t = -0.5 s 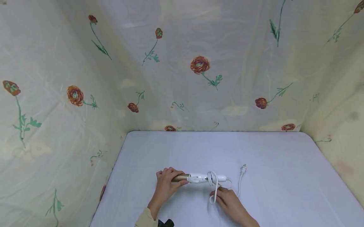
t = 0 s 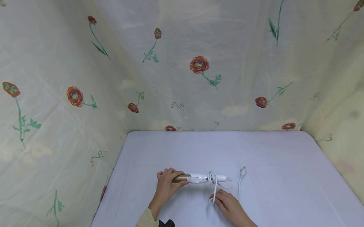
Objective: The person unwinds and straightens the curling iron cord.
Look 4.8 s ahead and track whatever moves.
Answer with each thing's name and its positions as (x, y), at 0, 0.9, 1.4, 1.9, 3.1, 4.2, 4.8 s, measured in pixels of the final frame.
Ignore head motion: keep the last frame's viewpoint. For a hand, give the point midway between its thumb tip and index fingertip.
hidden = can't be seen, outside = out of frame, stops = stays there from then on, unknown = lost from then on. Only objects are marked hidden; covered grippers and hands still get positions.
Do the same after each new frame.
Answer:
right hand: (216, 192) (218, 192) (220, 188) (221, 184) (223, 172) (226, 165) (224, 173)

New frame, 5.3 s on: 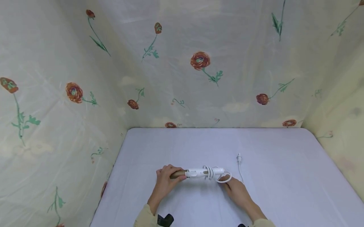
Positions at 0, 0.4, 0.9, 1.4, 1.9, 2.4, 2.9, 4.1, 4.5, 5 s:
right hand: (223, 176) (222, 182) (224, 175) (220, 177) (218, 181) (217, 184) (216, 185) (216, 182) (217, 179) (221, 170)

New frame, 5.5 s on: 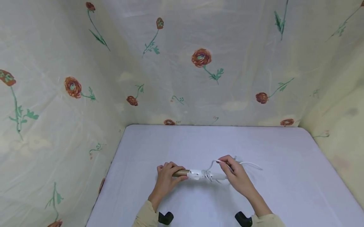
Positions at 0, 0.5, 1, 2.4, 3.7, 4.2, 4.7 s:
white and gold curling iron with cord: (198, 175) (198, 182) (199, 184) (197, 169) (198, 171) (197, 173) (197, 174)
right hand: (223, 160) (225, 156) (225, 160) (214, 180) (214, 182) (219, 172) (222, 164)

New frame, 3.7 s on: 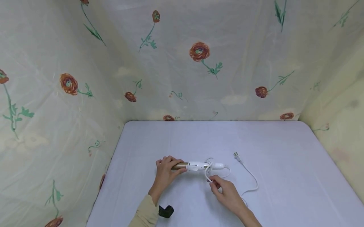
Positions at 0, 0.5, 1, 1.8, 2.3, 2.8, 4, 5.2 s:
right hand: (213, 178) (218, 167) (221, 160) (223, 157) (221, 167) (216, 169) (213, 173) (210, 180)

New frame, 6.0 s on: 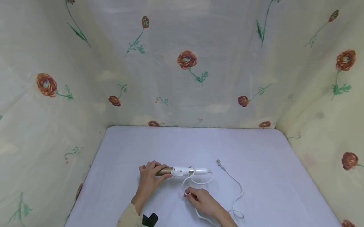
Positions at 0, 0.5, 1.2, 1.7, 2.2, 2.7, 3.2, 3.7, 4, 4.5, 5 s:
right hand: (192, 191) (192, 191) (192, 188) (195, 180) (198, 171) (202, 165) (205, 164) (207, 164) (208, 164) (208, 170) (203, 180)

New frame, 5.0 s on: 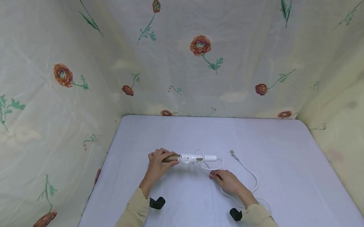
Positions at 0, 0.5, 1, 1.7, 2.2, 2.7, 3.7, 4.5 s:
white and gold curling iron with cord: (189, 158) (188, 157) (188, 156) (189, 158) (189, 162) (189, 167) (190, 172) hidden
left hand: (185, 156) (184, 155) (184, 155) (184, 156) (185, 158) (185, 162) (186, 165) unknown
right hand: (216, 172) (214, 185) (212, 189) (212, 186) (215, 175) (222, 158) (225, 158) unknown

